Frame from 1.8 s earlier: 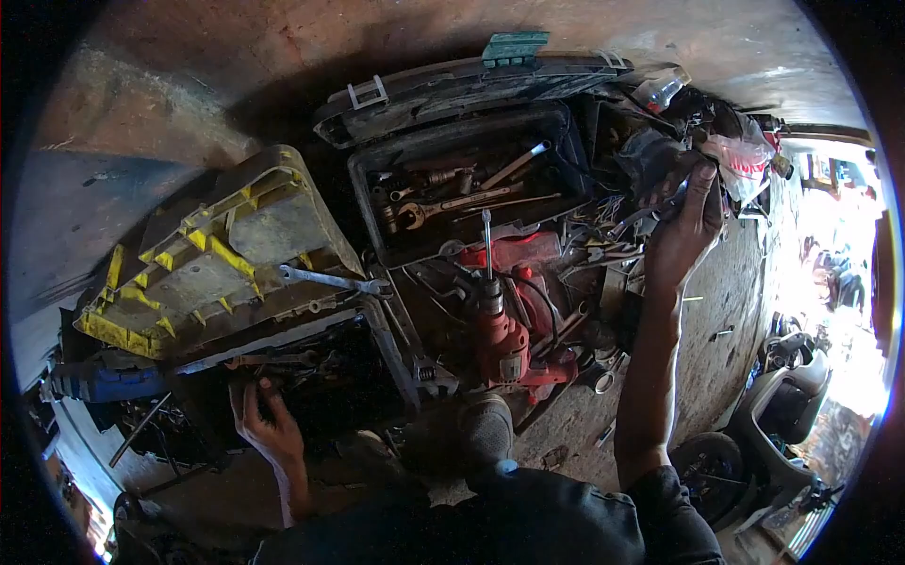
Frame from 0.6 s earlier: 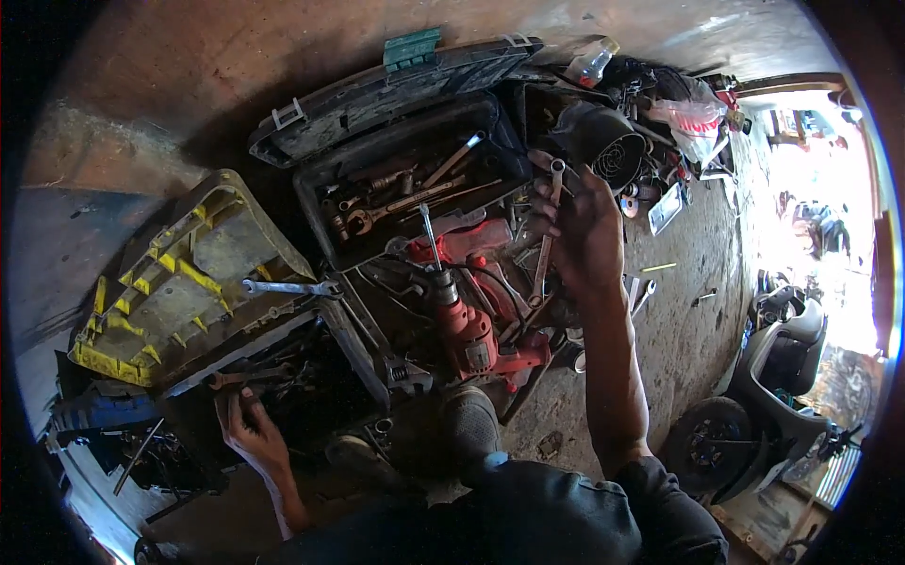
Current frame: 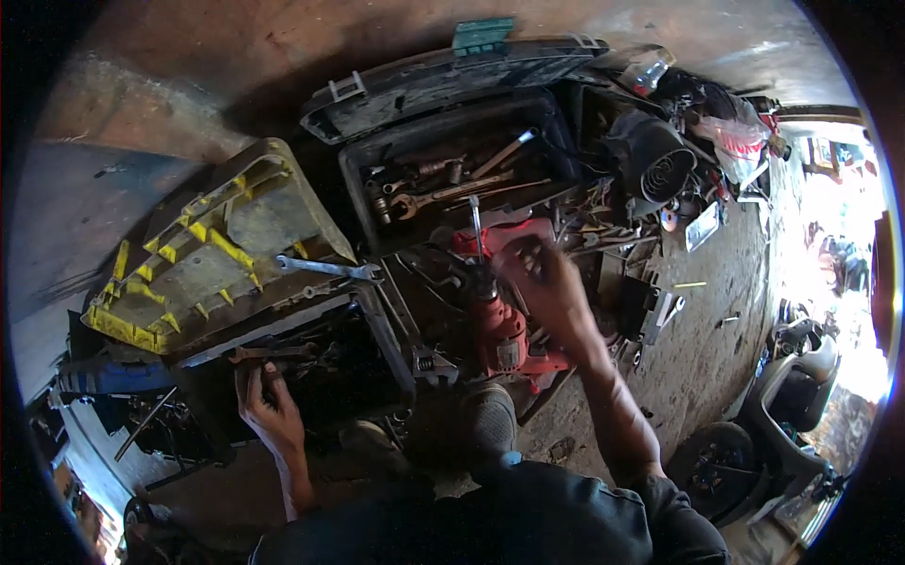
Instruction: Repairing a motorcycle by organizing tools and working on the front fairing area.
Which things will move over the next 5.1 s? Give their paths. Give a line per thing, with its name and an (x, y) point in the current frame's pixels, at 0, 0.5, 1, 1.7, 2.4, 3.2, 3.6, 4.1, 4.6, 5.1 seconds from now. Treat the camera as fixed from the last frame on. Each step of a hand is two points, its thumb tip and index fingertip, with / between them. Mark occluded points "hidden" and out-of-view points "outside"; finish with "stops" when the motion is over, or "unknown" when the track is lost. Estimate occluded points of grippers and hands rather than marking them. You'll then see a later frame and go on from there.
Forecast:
red electric drill: (502, 331) (521, 314) (529, 287) stops
steel ring spanner: (586, 228) (578, 223) (602, 184) (514, 131) hidden hidden hidden hidden hidden hidden
small chrome socket: hidden hidden hidden hidden hidden (560, 382) (510, 421) (459, 456) (462, 351) (464, 148)
left hand: (267, 368)/(261, 362) (269, 369)/(265, 364) (269, 370)/(266, 364) (269, 369)/(264, 362) (267, 369)/(264, 366) (383, 469)/(380, 438) (443, 468)/(433, 431) (293, 492)/(299, 483) (262, 482)/(278, 487) (261, 486)/(278, 489)
right hand: (510, 262)/(520, 245) (542, 268)/(549, 262) (582, 221)/(595, 211) (471, 176)/(466, 168) (472, 186)/(465, 176) (513, 378)/(507, 363) (463, 443)/(452, 423) (439, 473)/(435, 449) (376, 344)/(359, 330) (421, 199)/(478, 145)

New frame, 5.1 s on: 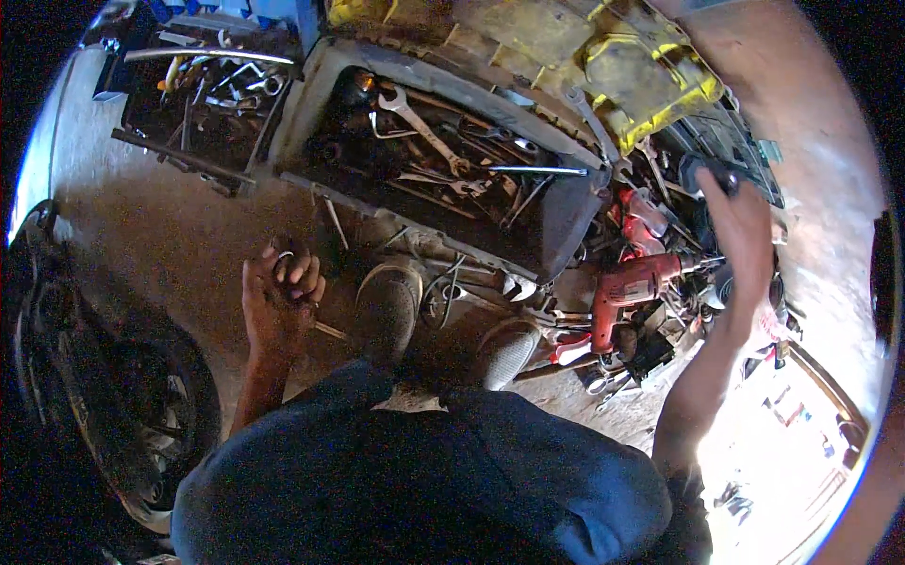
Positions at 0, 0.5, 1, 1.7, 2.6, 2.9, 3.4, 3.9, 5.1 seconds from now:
loop-shaped oil filter wrench: (696, 174) (671, 179) stops
small chrome socket: (733, 181) hidden hidden (617, 239) (678, 191) (580, 182) (441, 184) (534, 59) hidden
left hand: (257, 251)/(277, 268) (268, 237)/(279, 257) (263, 249)/(278, 270) (291, 233)/(298, 265) (270, 245)/(283, 277) (258, 253)/(276, 282) (231, 293)/(251, 303) (226, 298)/(244, 300) (234, 293)/(255, 299)
right hand: (701, 176)/(725, 184) (530, 196)/(539, 194) (490, 204)/(493, 203) (574, 263)/(577, 240) (663, 183)/(663, 151) (474, 212)/(464, 201) (430, 203)/(455, 193) (516, 84)/(540, 104) (434, 207)/(430, 138)

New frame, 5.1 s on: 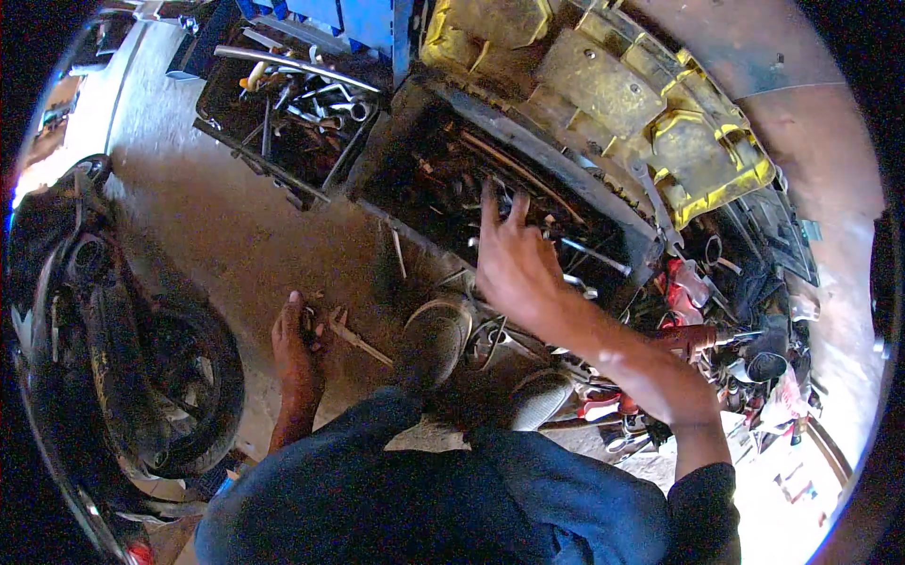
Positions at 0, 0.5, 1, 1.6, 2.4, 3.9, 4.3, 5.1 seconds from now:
bundle of long wrenches and socket bars: hidden hidden (496, 235) (479, 211) (476, 252) (462, 232) (475, 237) (507, 263)
small chrome socket: hidden hidden (494, 257) (499, 211) (490, 262) (493, 220) (499, 227) (556, 189)
left hand: (291, 298)/(310, 307) (303, 290)/(319, 296) (299, 286)/(311, 294) (308, 278)/(317, 299) (310, 276)/(317, 297) (311, 281)/(322, 294) (321, 280)/(331, 292) (314, 276)/(320, 302)
right hand: (498, 255)/(503, 189) (549, 227)/(553, 184) (516, 263)/(511, 228) (508, 218)/(520, 192) (508, 271)/(509, 240) (499, 238)/(517, 220) (492, 237)/(512, 228) (495, 315)/(520, 264)

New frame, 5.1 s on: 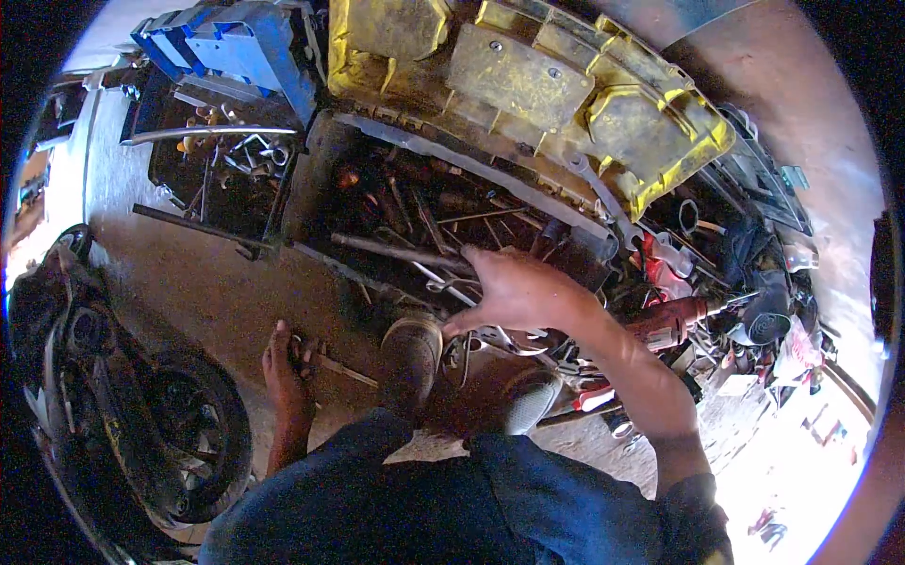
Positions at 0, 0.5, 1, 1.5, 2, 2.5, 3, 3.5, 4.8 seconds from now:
bundle of long wrenches and socket bars: (460, 275) (536, 196) (564, 199) (586, 181) (591, 210) (622, 232) (581, 217) (578, 218) (486, 243)
long hex key: hidden (455, 232) (455, 232) (455, 232) (472, 228) (485, 225) (339, 311) (382, 336) (436, 439)
small chrome socket: (492, 190) (534, 146) (555, 140) (581, 121) (587, 153) (617, 177) (575, 164) (575, 172) hidden
left hand: (277, 321)/(290, 343) (278, 325)/(294, 350) (280, 326)/(293, 346) (321, 335)/(310, 311) (466, 254)/(465, 237) (473, 252)/(466, 218) (268, 244)/(287, 278) (334, 279)/(360, 271) (408, 377)/(458, 329)
right hand: (453, 333)/(478, 271) (555, 258)/(564, 184) (575, 230)/(585, 181) (599, 216)/(602, 165) (597, 246)/(611, 202) (620, 270)/(628, 230) (588, 255)/(603, 211) (585, 262)/(598, 214) (518, 291)/(514, 229)

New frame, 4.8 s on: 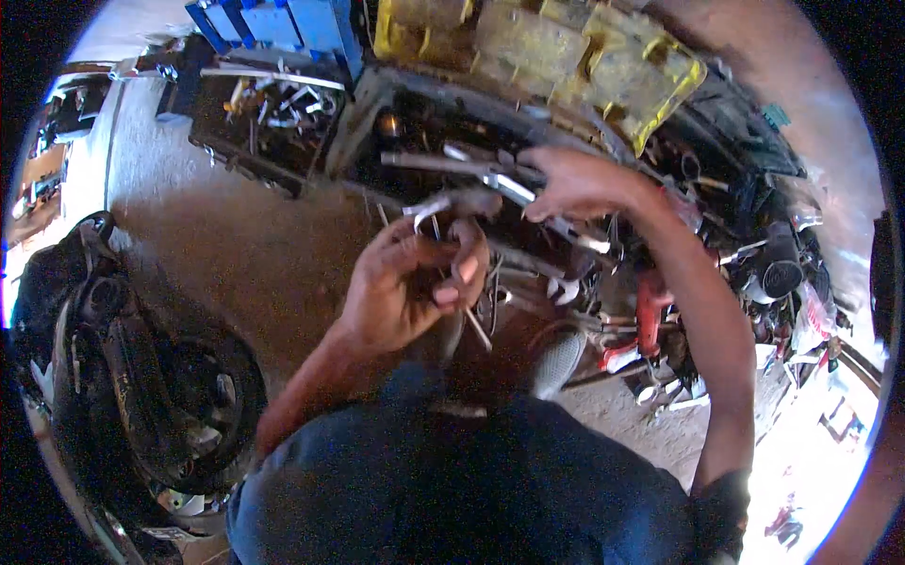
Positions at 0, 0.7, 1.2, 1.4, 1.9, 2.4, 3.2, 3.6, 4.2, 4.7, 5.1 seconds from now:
bundle of long wrenches and socket bars: (506, 181) (546, 164) (575, 148) (576, 145) (575, 145) (546, 161) hidden hidden hidden hidden hidden
long hex key: (470, 314) (400, 245) (404, 249) (401, 252) (408, 249) (419, 248) hidden hidden hidden hidden hidden
small chrome socket: hidden (529, 143) (575, 127) (576, 117) (571, 122) hidden hidden hidden hidden hidden hidden
left hand: (444, 244)/(488, 204) (338, 173)/(379, 157) (342, 174)/(353, 200) (351, 174)/(353, 207) (359, 168)/(351, 212) (352, 179)/(360, 217) (156, 60)/(221, 44) (548, 156)/(530, 114) unknown
right hand: (538, 222)/(530, 176) (579, 199)/(555, 137) (618, 185)/(591, 118) (619, 178)/(595, 116) (614, 179)/(592, 117) (592, 179)/(580, 130) (685, 412)/(687, 391) (695, 250)/(722, 216) unknown

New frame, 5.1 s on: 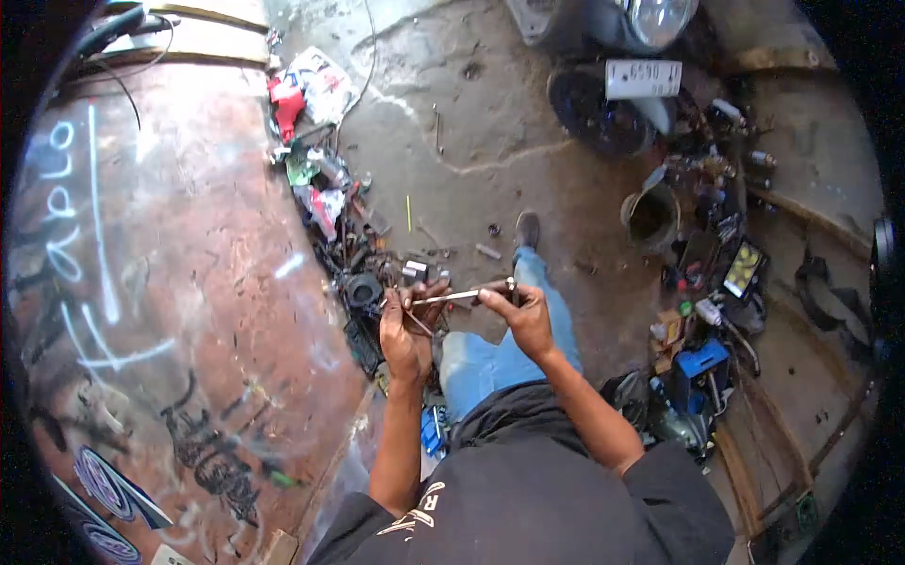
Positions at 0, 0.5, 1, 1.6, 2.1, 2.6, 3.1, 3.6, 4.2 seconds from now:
long hex key: (419, 322) (366, 74) outside hidden hidden hidden hidden hidden hidden
slim steel hex key: (450, 297) (402, 60) outside hidden hidden hidden hidden hidden hidden
left hand: (385, 292)/(409, 306) (362, 48)/(372, 59) outside unknown
right hand: (488, 290)/(480, 295) (426, 34)/(427, 28) outside unknown

